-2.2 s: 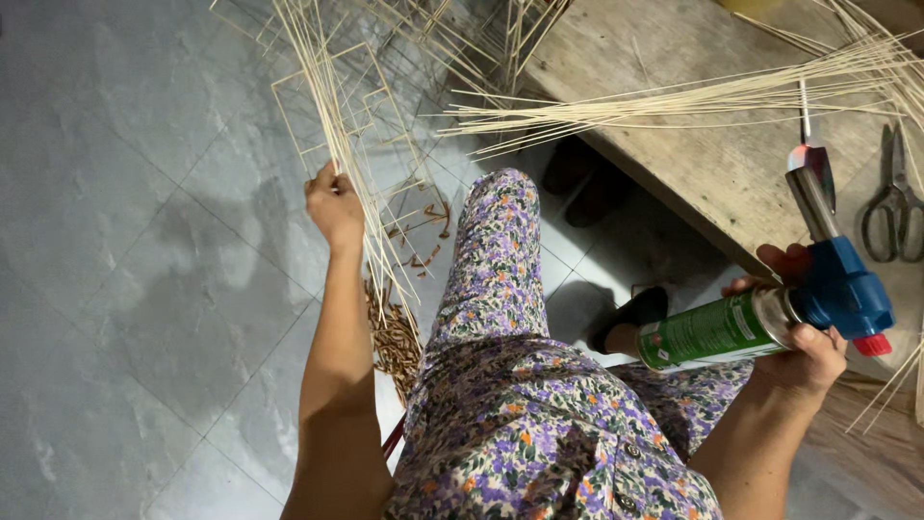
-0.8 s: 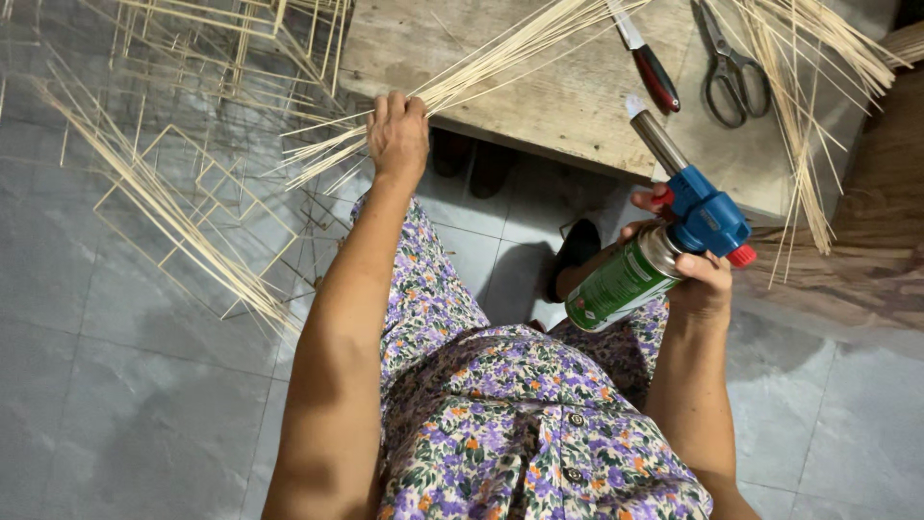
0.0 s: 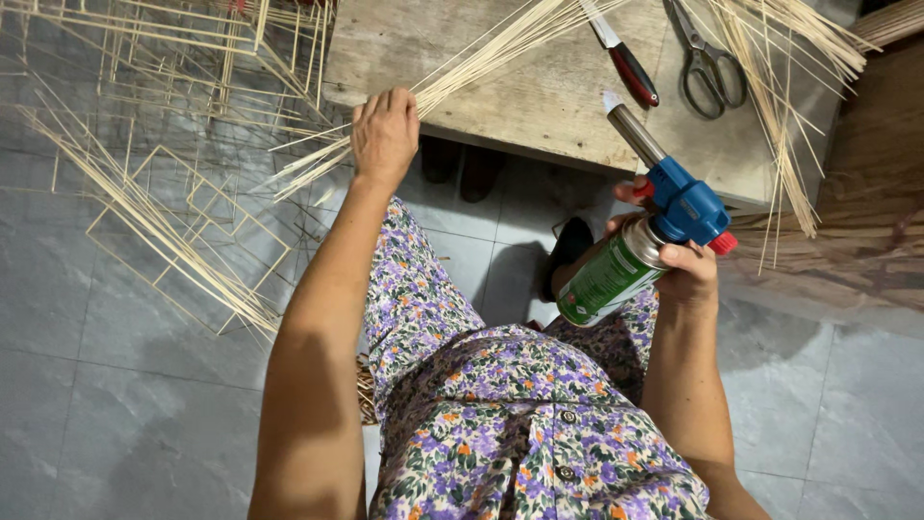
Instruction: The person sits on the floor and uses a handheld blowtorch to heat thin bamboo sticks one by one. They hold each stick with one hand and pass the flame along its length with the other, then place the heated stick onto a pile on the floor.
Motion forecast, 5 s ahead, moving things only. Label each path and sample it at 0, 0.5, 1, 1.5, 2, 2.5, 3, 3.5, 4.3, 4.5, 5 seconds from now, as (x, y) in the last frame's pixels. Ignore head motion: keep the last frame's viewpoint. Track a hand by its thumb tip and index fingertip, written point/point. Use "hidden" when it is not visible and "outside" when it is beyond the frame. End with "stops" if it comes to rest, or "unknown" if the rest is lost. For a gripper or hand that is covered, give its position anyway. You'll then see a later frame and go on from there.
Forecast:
blue blowtorch with green gas canister: (654, 228) (623, 219) (625, 203) (571, 219) (647, 161) (615, 222) (569, 258) (612, 228) (666, 206) (673, 206) (698, 193)
thin bamboo stick: hidden (574, 53) (663, 139) (622, 124) (612, 130) (500, 96) (506, 95) (523, 103) (556, 110) (559, 109) (548, 129)
left hand: (415, 108)/(409, 104) (490, 130)/(494, 119) (491, 217)/(501, 205) (505, 218)/(511, 202) (435, 256)/(442, 246) (429, 202)/(434, 192) (433, 195)/(438, 185) (423, 221)/(429, 208) (404, 259)/(409, 243) (397, 267)/(402, 252) (375, 286)/(380, 270)
right hand: (667, 253)/(645, 179) (629, 247)/(609, 162) (629, 233)/(610, 144) (576, 250)/(555, 165) (653, 184)/(641, 96) (628, 254)/(601, 165) (584, 299)/(543, 228) (624, 265)/(591, 178) (677, 236)/(651, 150) (683, 233)/(662, 147) (713, 221)/(699, 124)

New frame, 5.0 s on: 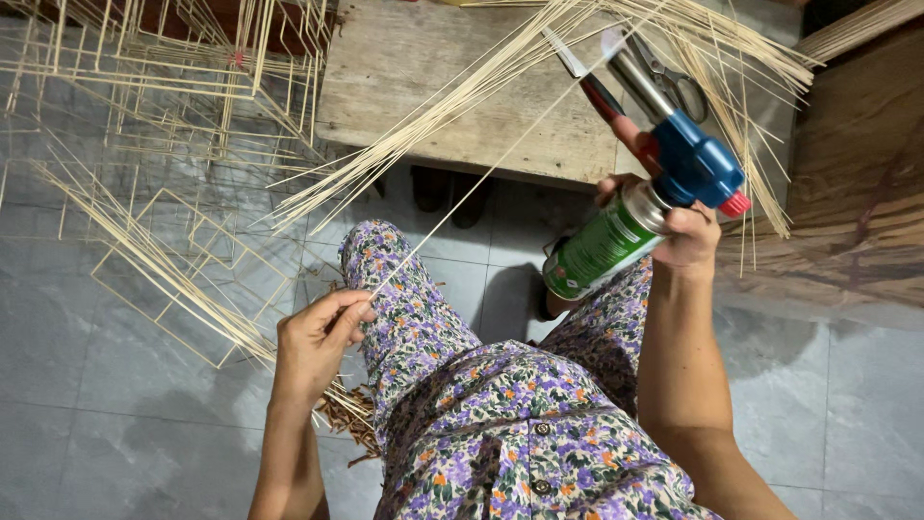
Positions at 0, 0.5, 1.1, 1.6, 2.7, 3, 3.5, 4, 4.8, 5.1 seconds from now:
blue blowtorch with green gas canister: (660, 194) (599, 176) (549, 239) (559, 267) (644, 215) (668, 206) (693, 190) (700, 177) (588, 221) (584, 219)
thin bamboo stick: (517, 144) (571, 152) (539, 125) (492, 112) (535, 126) (537, 133) (539, 141) (528, 148) (138, 228) (124, 255)
left hand: (363, 308)/(368, 292) (371, 328)/(371, 309) (444, 236)/(454, 226) (414, 233)/(423, 222) (401, 285)/(411, 270) (397, 295)/(407, 279) (390, 309)/(400, 292) (386, 312)/(396, 295) (209, 314)/(196, 291) (200, 322)/(180, 311)
right hand: (675, 219)/(654, 129) (603, 201)/(586, 113) (558, 274)/(523, 207) (570, 307)/(527, 241) (655, 242)/(634, 158) (676, 233)/(659, 146) (693, 211)/(685, 132) (705, 197)/(695, 125) (596, 249)/(566, 183) (593, 242)/(568, 188)

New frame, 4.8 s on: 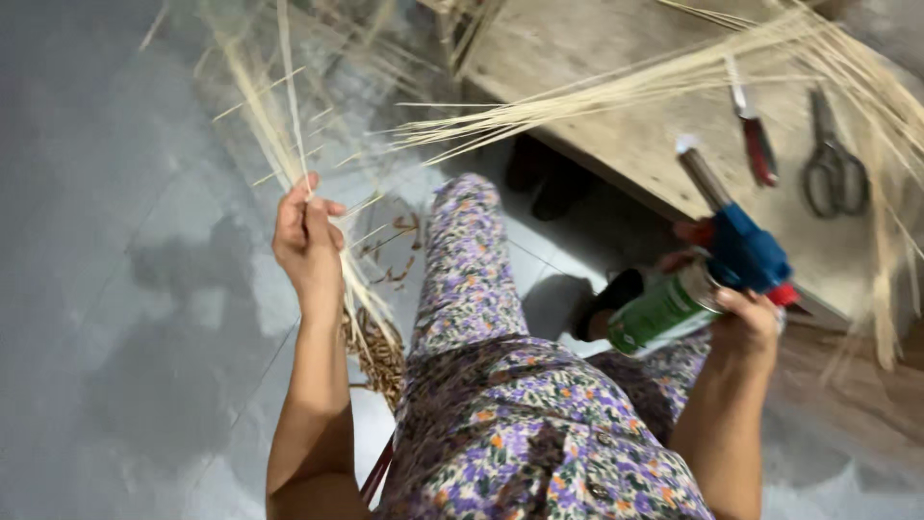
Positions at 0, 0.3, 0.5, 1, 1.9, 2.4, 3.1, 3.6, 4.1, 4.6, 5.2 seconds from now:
blue blowtorch with green gas canister: (719, 272) (713, 268) (711, 268) (705, 269) (711, 294) (716, 292) (708, 280) (746, 253) (719, 293) (655, 305) (699, 287)
thin bamboo stick: (293, 94) (250, 114) (269, 117) hidden hidden hidden hidden hidden hidden hidden hidden
thin bamboo stick: hidden hidden hidden hidden hidden hidden (733, 179) (802, 204) (628, 107) (640, 113) (657, 133)
left hand: (317, 202)/(312, 176) (286, 205)/(274, 187) (307, 211)/(296, 193) (355, 176)/(346, 153) (524, 129)/(522, 116) (538, 112)/(533, 106) (600, 224)/(607, 220) (550, 251)/(562, 242) (537, 186)/(550, 177) (546, 186)/(553, 180) (539, 212)/(545, 204)
right hand: (719, 301)/(710, 226) (716, 293)/(706, 231) (715, 296)/(705, 234) (712, 296)/(703, 223) (714, 318)/(707, 243) (718, 317)/(711, 245) (709, 313)/(699, 226) (742, 279)/(753, 193) (721, 324)/(707, 237) (654, 348)/(631, 278) (701, 326)/(688, 238)

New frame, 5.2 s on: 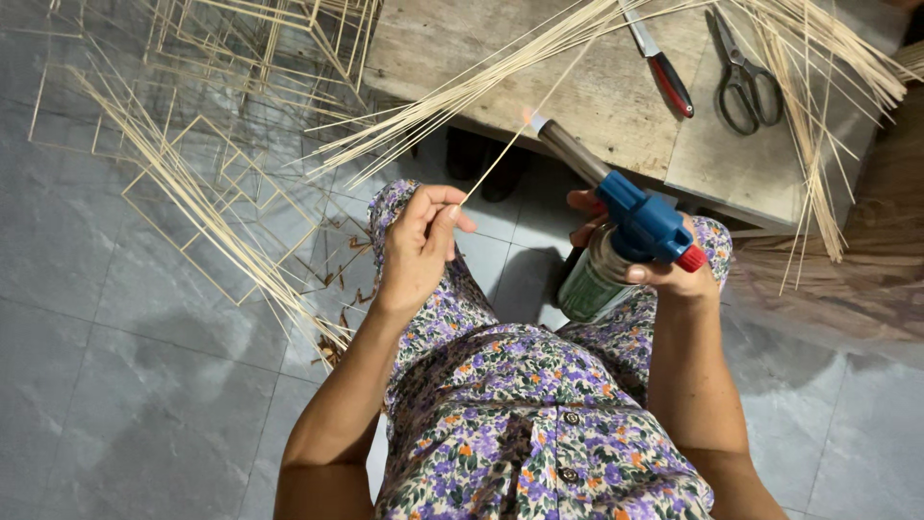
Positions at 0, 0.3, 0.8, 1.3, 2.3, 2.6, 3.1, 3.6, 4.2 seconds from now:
blue blowtorch with green gas canister: (622, 241) (642, 231) (658, 222) (690, 198) (640, 192) (634, 196) (629, 244) (638, 243) (688, 228)
thin bamboo stick: (546, 100) (553, 108) (559, 118) (563, 119) (657, 123) (657, 124) (574, 82) (579, 97) (594, 112)
left hand: (456, 207)/(461, 197) (445, 221)/(453, 214) (437, 241)/(443, 234) (435, 248)/(441, 242) (466, 301)/(451, 195) (481, 241)/(472, 189) (480, 201)/(489, 188) (471, 212)/(479, 198) (457, 242)/(467, 227)
right hand: (632, 280)/(602, 195) (651, 268)/(624, 178) (666, 258)/(641, 171) (696, 232)/(679, 141) (643, 224)/(635, 128) (635, 233)/(624, 136) (635, 280)/(611, 199) (643, 285)/(621, 200) (690, 264)/(669, 172)

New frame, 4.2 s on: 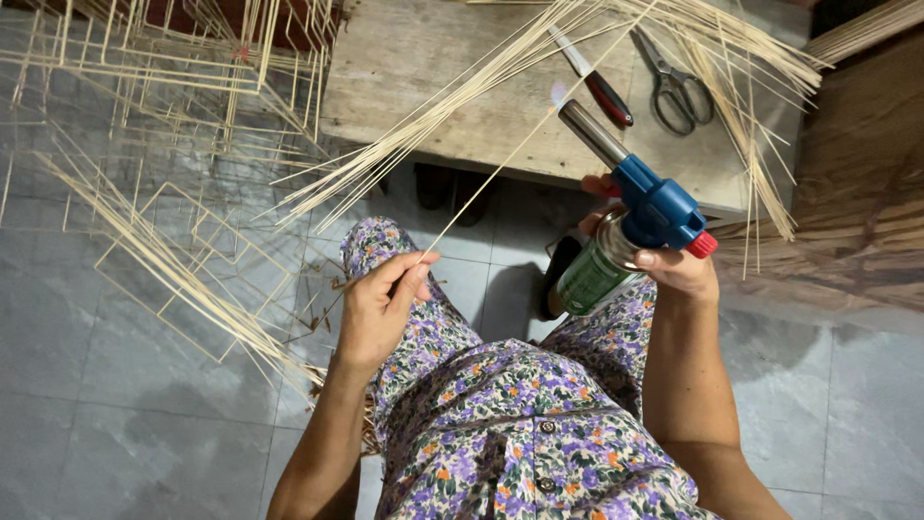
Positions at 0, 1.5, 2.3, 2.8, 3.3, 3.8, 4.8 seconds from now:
blue blowtorch with green gas canister: (637, 228) (710, 170) (640, 204) (618, 206) (619, 209) (603, 215) (609, 231)
thin bamboo stick: (534, 130) (555, 141) (342, 136) (147, 244) (171, 243) hidden hidden
left hand: (423, 268)/(431, 252) (404, 310)/(411, 291) (333, 284)/(343, 267) (219, 311)/(206, 297) (263, 317)/(244, 306) (274, 259)/(260, 241) (394, 164)/(388, 163)
right hand: (642, 262)/(613, 177) (714, 192)/(707, 113) (635, 227)/(640, 155) (620, 227)/(614, 172) (619, 232)/(614, 177) (604, 236)/(600, 171) (608, 250)/(606, 187)

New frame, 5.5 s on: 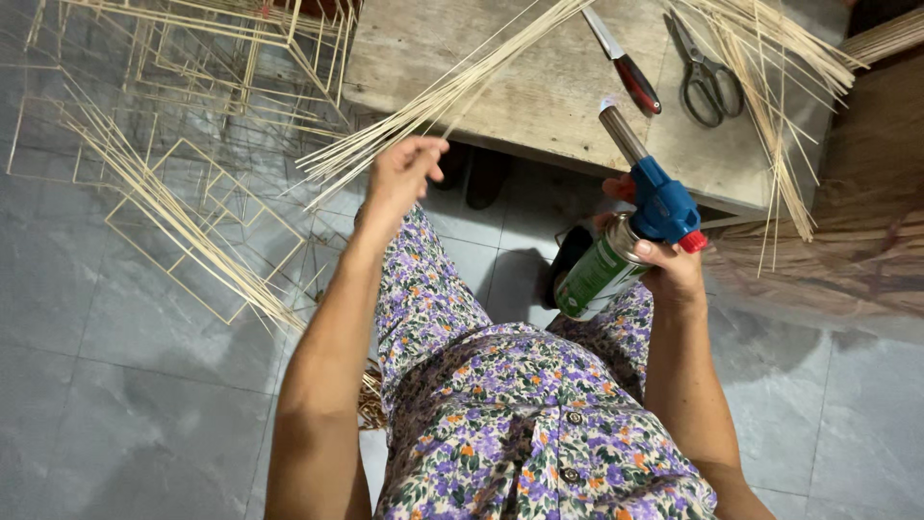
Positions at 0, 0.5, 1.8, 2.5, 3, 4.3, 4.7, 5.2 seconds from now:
blue blowtorch with green gas canister: (641, 225) (607, 230) (629, 201) (582, 269) (629, 244) (650, 177) (593, 201) (601, 254)
thin bamboo stick: (498, 69) (561, 104) (623, 126) (554, 103) (565, 112) (614, 146) (606, 133) (554, 97)
left hand: (434, 153)/(444, 148) (489, 219)/(500, 214) (461, 228)/(470, 221) (446, 201)/(453, 190) (433, 219)/(442, 208) (413, 278)/(423, 265) (479, 265)/(470, 215) (466, 211)/(475, 199)
right hand: (639, 250)/(636, 176) (607, 254)/(598, 180) (625, 232)/(619, 146) (589, 312)/(557, 230) (630, 278)/(613, 193) (650, 209)/(639, 118) (591, 241)/(577, 155) (604, 294)/(577, 222)

